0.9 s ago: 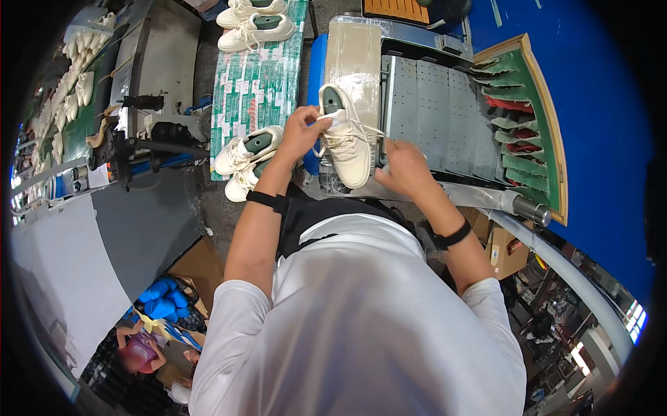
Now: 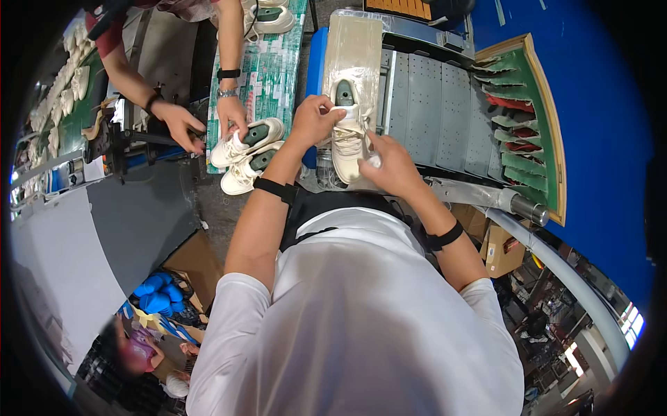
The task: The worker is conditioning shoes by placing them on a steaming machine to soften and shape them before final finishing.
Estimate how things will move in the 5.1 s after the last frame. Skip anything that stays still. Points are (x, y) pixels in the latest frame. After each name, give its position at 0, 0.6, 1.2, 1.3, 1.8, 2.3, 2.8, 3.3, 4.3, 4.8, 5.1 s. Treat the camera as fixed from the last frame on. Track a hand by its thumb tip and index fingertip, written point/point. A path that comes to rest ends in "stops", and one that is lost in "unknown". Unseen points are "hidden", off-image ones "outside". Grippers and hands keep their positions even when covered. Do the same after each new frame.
cream lace-up sneaker: (348, 133) (348, 133) (348, 127) (348, 127) (348, 126) (317, 131) (251, 48) stops
small white-handled lace tool: (372, 158) (377, 186) (344, 172) (344, 173) (332, 182) (383, 174) (378, 197) hidden hidden hidden hidden
left hand: (344, 114)/(331, 115) (345, 115)/(332, 115) (347, 112)/(334, 113) (347, 113)/(333, 115) (343, 117)/(331, 119) (320, 128)/(314, 120) (260, 66)/(255, 38) (260, 183)/(260, 175) (321, 127)/(323, 118) (431, 130)/(431, 122) (494, 144)/(480, 126)
right hand: (363, 165)/(370, 133) (369, 188)/(378, 152) (334, 175)/(343, 141) (336, 179)/(343, 144) (327, 187)/(324, 153) (373, 181)/(383, 159) (368, 201)/(381, 178) (351, 200)/(362, 189) (376, 267)/(380, 273) (419, 261)/(420, 263) (406, 292)/(409, 288)

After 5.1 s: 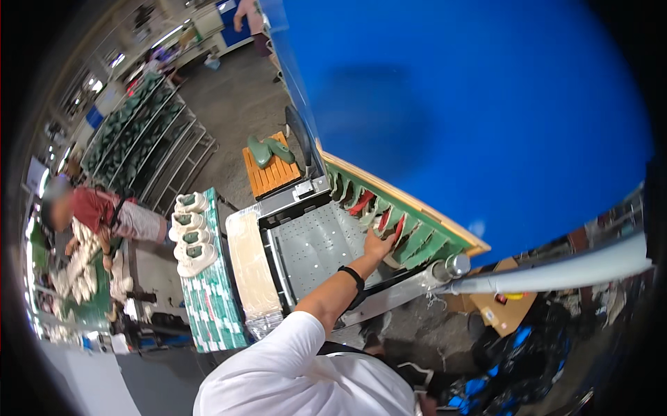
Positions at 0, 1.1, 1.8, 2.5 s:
cream lace-up sneaker: hidden (355, 250) (262, 294) (254, 300)
left hand: (395, 236)/(379, 229) (356, 239)/(357, 238) (260, 304)/(250, 295) (262, 286)/(265, 261)
right hand: (419, 398)/(421, 393) (421, 379)/(422, 387) (282, 324)/(293, 304) (258, 321)/(254, 294)

